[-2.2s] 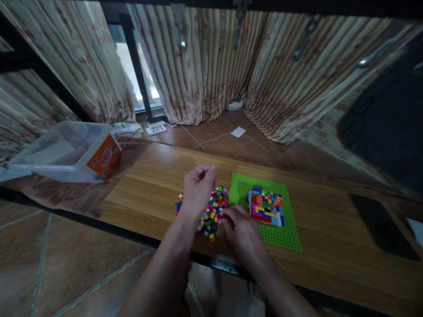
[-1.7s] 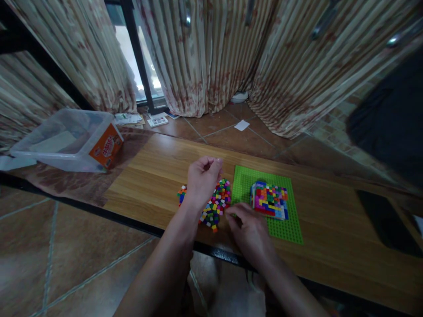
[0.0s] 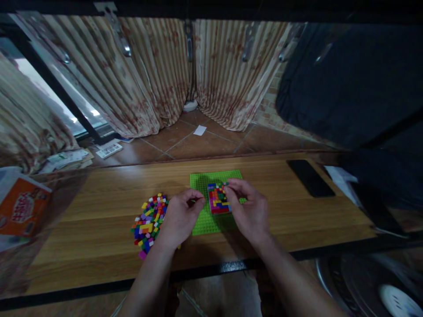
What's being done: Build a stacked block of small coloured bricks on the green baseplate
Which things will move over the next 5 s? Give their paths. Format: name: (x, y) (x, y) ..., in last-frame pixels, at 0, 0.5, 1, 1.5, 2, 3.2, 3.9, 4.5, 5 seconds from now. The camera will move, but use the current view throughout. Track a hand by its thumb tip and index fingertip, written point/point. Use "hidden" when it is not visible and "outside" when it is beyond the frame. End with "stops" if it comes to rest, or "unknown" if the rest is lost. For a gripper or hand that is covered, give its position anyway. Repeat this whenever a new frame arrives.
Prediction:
small orange brick: (224, 186) (234, 183) (236, 183) (235, 184) (228, 187) hidden hidden hidden hidden
left hand: (206, 201)/(208, 204) (212, 201)/(213, 203) (212, 200)/(213, 204) (210, 197)/(212, 201) (212, 197)/(214, 201) (219, 195)/(219, 195) (218, 188)/(217, 187) (174, 208)/(178, 208) (189, 198)/(192, 200)
right hand: (227, 189)/(226, 183) (236, 183)/(233, 183) (238, 183)/(236, 182) (236, 184)/(234, 182) (231, 189)/(229, 183) (235, 186)/(229, 185) (238, 188)/(239, 184) (229, 187)/(230, 183) (233, 184)/(231, 182)

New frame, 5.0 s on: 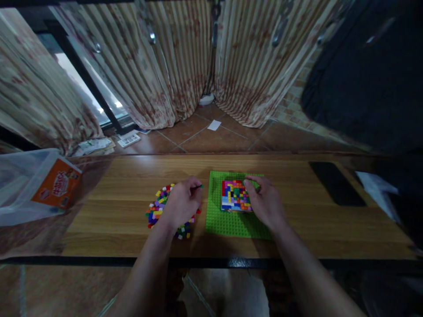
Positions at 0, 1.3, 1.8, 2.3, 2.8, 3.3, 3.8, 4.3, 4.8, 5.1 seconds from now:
small dark green brick: (200, 187) (233, 194) (238, 189) (237, 193) (238, 195) hidden hidden hidden hidden hidden
left hand: (201, 190)/(203, 192) (235, 197)/(235, 200) (239, 190)/(241, 199) (236, 196)/(236, 198) (236, 197)/(240, 199) (235, 195)/(238, 198) (236, 200)/(237, 204) (192, 188)/(198, 190) (195, 202)/(203, 204) (196, 203)/(202, 205)
right hand: (247, 180)/(244, 179) (250, 182)/(245, 178) (241, 191)/(233, 190) (256, 181)/(251, 179) (256, 181)/(251, 179) (255, 182)/(249, 180) (257, 179)/(256, 175) (214, 219)/(206, 219) (201, 218)/(197, 219) (202, 222)/(198, 225)

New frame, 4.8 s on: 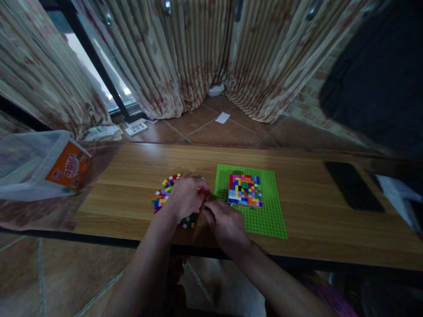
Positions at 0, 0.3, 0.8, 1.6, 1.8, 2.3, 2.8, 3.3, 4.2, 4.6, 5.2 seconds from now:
small red brick: (200, 191) (203, 192) (232, 189) (247, 188) (244, 188) (244, 188) hidden hidden hidden hidden hidden
left hand: (201, 193)/(209, 196) (202, 194)/(208, 197) (229, 190)/(236, 191) (242, 191)/(250, 195) (241, 189)/(248, 194) (240, 189)/(246, 191) (237, 189)/(245, 185) (232, 187)/(240, 179) (178, 191)/(185, 190) (181, 190)/(184, 192) (186, 189)/(190, 188)
right hand: (206, 209)/(202, 210) (207, 213)/(203, 216) (251, 192)/(246, 190) (276, 179)/(272, 177) (275, 179)/(270, 178) (273, 180)/(266, 178) (244, 181)/(248, 173) (242, 183)/(247, 175) (253, 177)/(251, 174) stops

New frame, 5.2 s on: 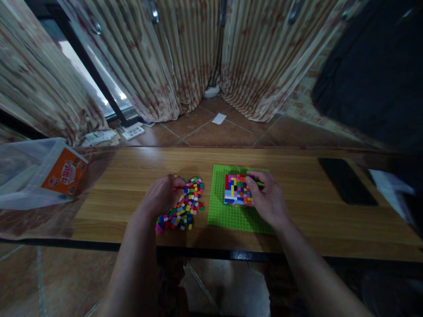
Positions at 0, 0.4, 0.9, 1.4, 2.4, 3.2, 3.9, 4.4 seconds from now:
small purple brick: hidden hidden (196, 182) (235, 188) (238, 189) hidden hidden hidden
left hand: (182, 192)/(186, 190) (187, 191)/(194, 189) (196, 186)/(199, 184) (236, 191)/(241, 192) (236, 193)/(241, 189) (206, 178)/(209, 177) (207, 183)/(202, 175) (194, 192)/(202, 184)
right hand: (248, 178)/(245, 174) (247, 179)/(245, 174) (249, 177)/(246, 174) (251, 176)/(247, 173) (244, 188)/(244, 173) (257, 176)/(255, 171) (254, 179)/(251, 177) (252, 180)/(250, 178)

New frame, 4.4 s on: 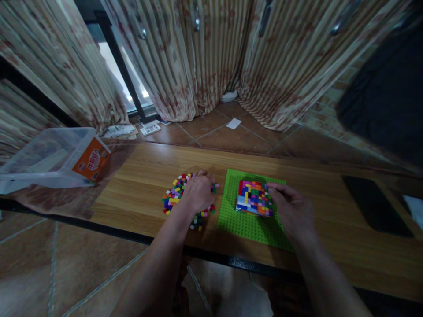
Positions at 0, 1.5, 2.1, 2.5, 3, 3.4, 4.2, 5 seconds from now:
small blue brick: hidden (259, 190) (244, 188) (248, 193) (251, 198) (256, 201) (254, 197) hidden
left hand: (206, 193)/(214, 185) (259, 192)/(262, 192) (242, 189)/(248, 190) (243, 195)/(251, 196) (246, 199)/(253, 200) (249, 202)/(256, 204) (248, 201)/(255, 202) (235, 191)/(243, 189)
right hand: (268, 188)/(265, 186) (263, 191)/(257, 189) (260, 204)/(255, 205) (260, 201)/(257, 203) (259, 201)/(263, 198) (259, 201)/(263, 198) (257, 199)/(262, 195) (274, 192)/(276, 189)

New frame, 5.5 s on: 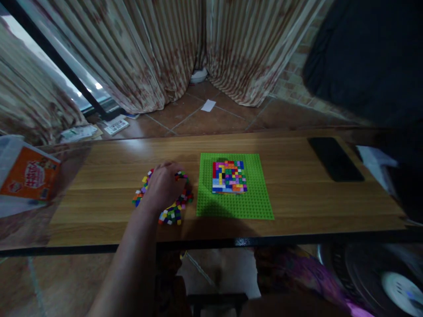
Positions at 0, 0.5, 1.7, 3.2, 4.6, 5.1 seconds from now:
small grey-blue brick: hidden hidden (217, 172) (225, 187) (216, 182) (214, 183)
left hand: (181, 179)/(186, 175) (183, 183)/(190, 181) (226, 181)/(223, 167) (223, 194)/(228, 191) (225, 190)/(226, 182) (224, 194)/(224, 181)

